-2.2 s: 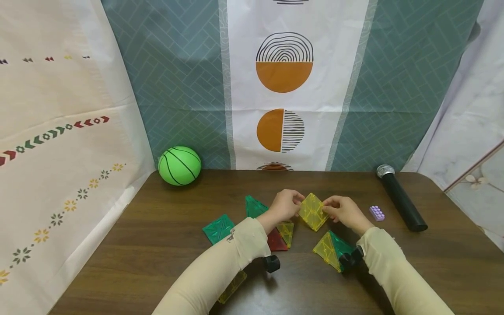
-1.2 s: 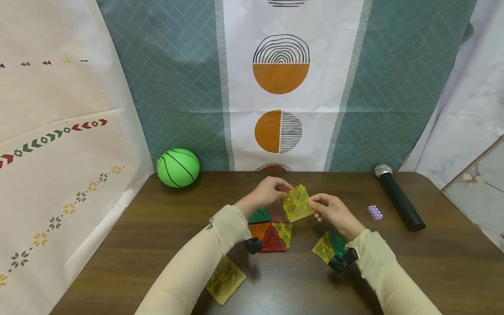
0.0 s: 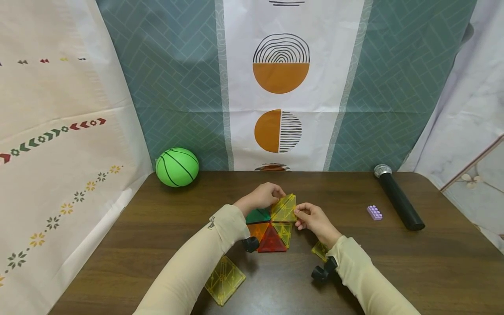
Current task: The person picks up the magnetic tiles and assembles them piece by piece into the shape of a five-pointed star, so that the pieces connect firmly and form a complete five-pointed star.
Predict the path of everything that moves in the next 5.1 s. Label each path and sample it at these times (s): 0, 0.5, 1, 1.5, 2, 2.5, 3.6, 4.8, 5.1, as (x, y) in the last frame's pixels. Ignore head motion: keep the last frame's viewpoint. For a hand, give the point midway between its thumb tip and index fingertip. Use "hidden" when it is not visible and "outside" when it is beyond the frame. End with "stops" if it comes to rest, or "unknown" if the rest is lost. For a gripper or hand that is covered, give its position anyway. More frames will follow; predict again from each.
yellow and green magnetic tile piece: (319, 250) (319, 250) (319, 250) (319, 250) (319, 250) (319, 250) (330, 257) (324, 259) (322, 255)
left hand: (280, 199) (281, 203) (285, 198) (300, 208) (311, 232) (319, 246) (320, 254) (311, 247) (308, 244)
right hand: (293, 212) (290, 213) (297, 208) (308, 205) (319, 217) (329, 229) (339, 246) (333, 246) (331, 244)

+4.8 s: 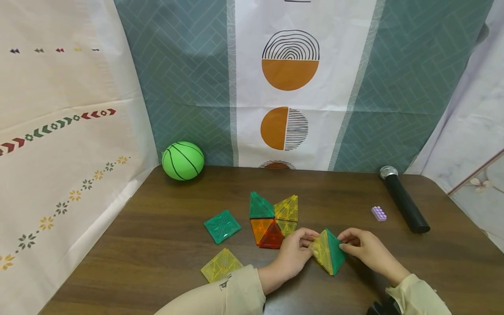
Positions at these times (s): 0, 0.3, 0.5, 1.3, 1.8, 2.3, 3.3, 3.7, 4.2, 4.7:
yellow and green magnetic tile piece: (328, 252) (327, 249) (328, 246) (323, 240) (313, 238) (304, 237) (298, 237) (295, 234) stops
left hand: (314, 244) (311, 241) (311, 240) (309, 236) (301, 236) (294, 237) (288, 246) stops
right hand: (336, 244) (334, 242) (335, 239) (330, 228) (319, 225) (310, 223) (299, 224) (293, 222) stops

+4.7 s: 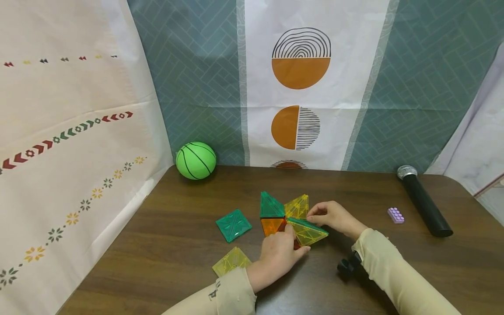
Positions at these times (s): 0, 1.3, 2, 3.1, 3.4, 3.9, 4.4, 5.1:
yellow magnetic tile piece: (232, 262) (232, 262) (232, 262) (233, 268) (233, 268) (237, 266) (243, 260) (263, 252)
left hand: (298, 245) (250, 256) (237, 275) (238, 275) (239, 274) (243, 272) (247, 256) (267, 260)
right hand: (305, 220) (298, 228) (265, 256) (250, 268) (250, 266) (254, 262) (260, 253) (278, 247)

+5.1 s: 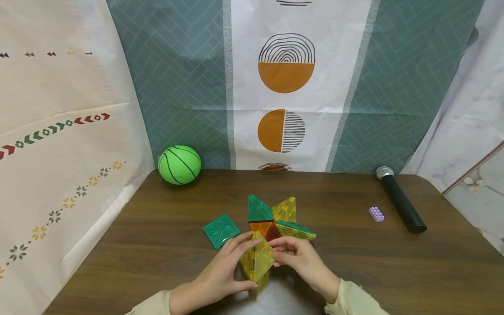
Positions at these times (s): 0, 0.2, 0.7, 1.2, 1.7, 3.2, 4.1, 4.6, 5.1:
yellow magnetic tile piece: (257, 257) (262, 257) (272, 252) (275, 249) (277, 247) (271, 255) stops
left hand: (258, 264) (262, 263) (275, 256) (277, 251) (278, 251) (226, 223) (220, 233) (221, 233) (220, 228)
right hand: (268, 250) (272, 251) (282, 249) (283, 248) (285, 250) (260, 225) (230, 221) (227, 226) (227, 216)

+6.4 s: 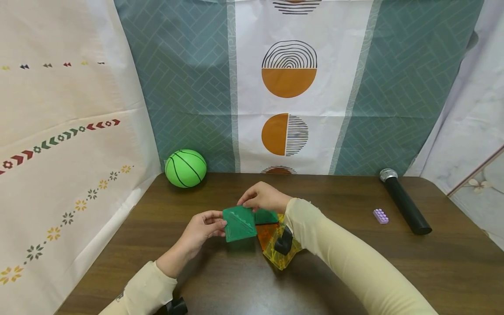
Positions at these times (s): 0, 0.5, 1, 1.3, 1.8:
green magnetic tile piece: (239, 224) (247, 229) (254, 234) (257, 234) hidden
left hand: (224, 220) (232, 234) (239, 243) (243, 245) unknown
right hand: (238, 206) (240, 211) (242, 218) (244, 218) unknown

